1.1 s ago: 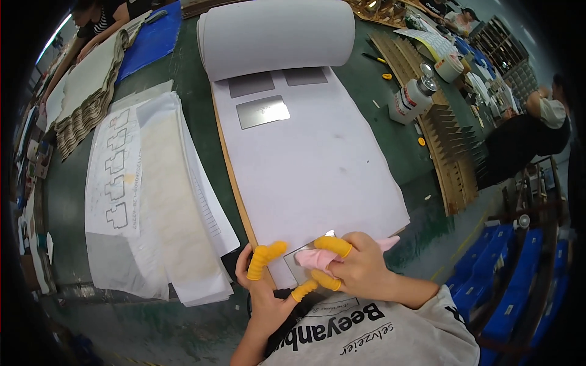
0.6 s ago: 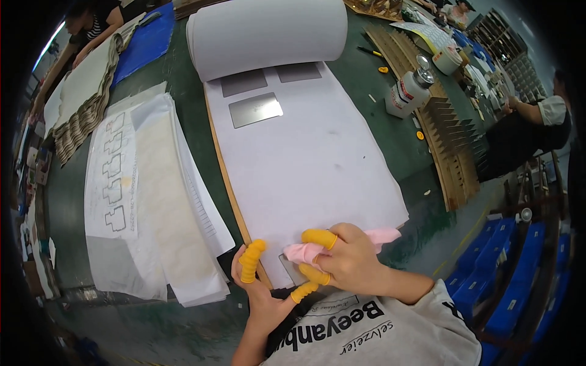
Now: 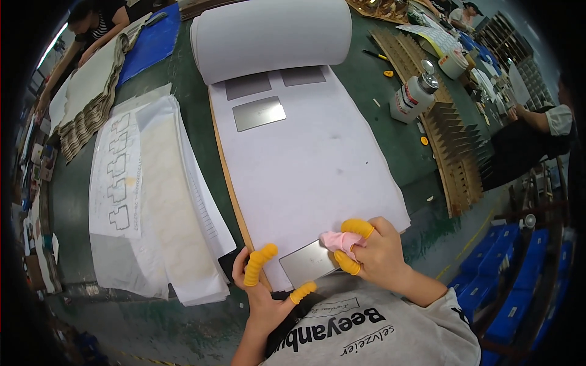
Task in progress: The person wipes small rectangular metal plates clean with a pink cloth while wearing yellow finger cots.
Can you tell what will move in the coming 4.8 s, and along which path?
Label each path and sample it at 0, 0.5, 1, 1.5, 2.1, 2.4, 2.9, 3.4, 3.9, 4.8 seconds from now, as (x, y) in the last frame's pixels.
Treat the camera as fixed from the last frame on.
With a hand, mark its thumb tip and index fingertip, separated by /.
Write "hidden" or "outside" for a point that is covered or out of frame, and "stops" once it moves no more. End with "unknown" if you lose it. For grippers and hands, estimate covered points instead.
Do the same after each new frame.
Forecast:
pink cloth: (342, 242) (354, 266) (381, 247) (376, 249) (401, 260) (403, 262) (412, 270) (411, 246) (393, 242) (418, 214)
small rectangular metal plate: (308, 264) (310, 261) (313, 258) (316, 263) (340, 272) (348, 270) (327, 264) (324, 254) (328, 245) (337, 243)
left hand: (312, 288)/(264, 250) (310, 285)/(280, 255) (306, 286)/(278, 254) (307, 291)/(272, 266) (328, 299)/(298, 279) (341, 299)/(320, 267) (366, 283)/(334, 227) (370, 269)/(326, 212) (363, 268)/(333, 212) (370, 264)/(342, 207)
right hand: (338, 253)/(340, 241) (349, 275)/(344, 263) (358, 265)/(363, 243) (352, 270)/(357, 248) (374, 283)/(380, 260) (378, 284)/(384, 261) (379, 296)/(401, 264) (389, 263)/(393, 252) (384, 249)/(385, 239) (402, 229)/(410, 203)

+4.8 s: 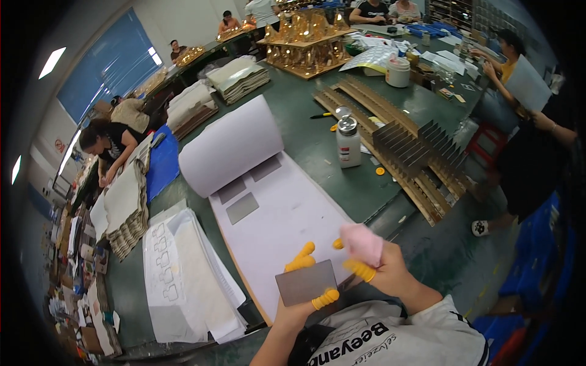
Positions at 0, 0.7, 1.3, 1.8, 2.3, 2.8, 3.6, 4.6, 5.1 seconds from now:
pink cloth: (362, 243) (439, 152) (438, 149) (414, 206) (377, 232) (347, 239) (340, 250) (343, 265) (357, 240)
small rectangular metal plate: (306, 283) (418, 166) hidden hidden hidden hidden hidden hidden hidden
small rectangular metal plate: (242, 208) (242, 208) (242, 208) (244, 213) (239, 222) (283, 260) (299, 264) (268, 278) (297, 268)
left hand: (334, 294)/(309, 257) (247, 241)/(234, 212) (238, 242)/(227, 219) (246, 232)/(229, 212) (245, 242)/(220, 220) (283, 286)/(254, 253) (309, 295)/(276, 254) (308, 286)/(278, 256) (299, 284)/(286, 254)
right hand: (349, 260)/(349, 238) (439, 165)/(431, 154) (435, 158)/(434, 145) (399, 213)/(408, 198) (358, 243)/(361, 235) (331, 247)/(334, 224) (323, 268)/(324, 236) (325, 283)/(324, 274) (339, 260)/(340, 246)

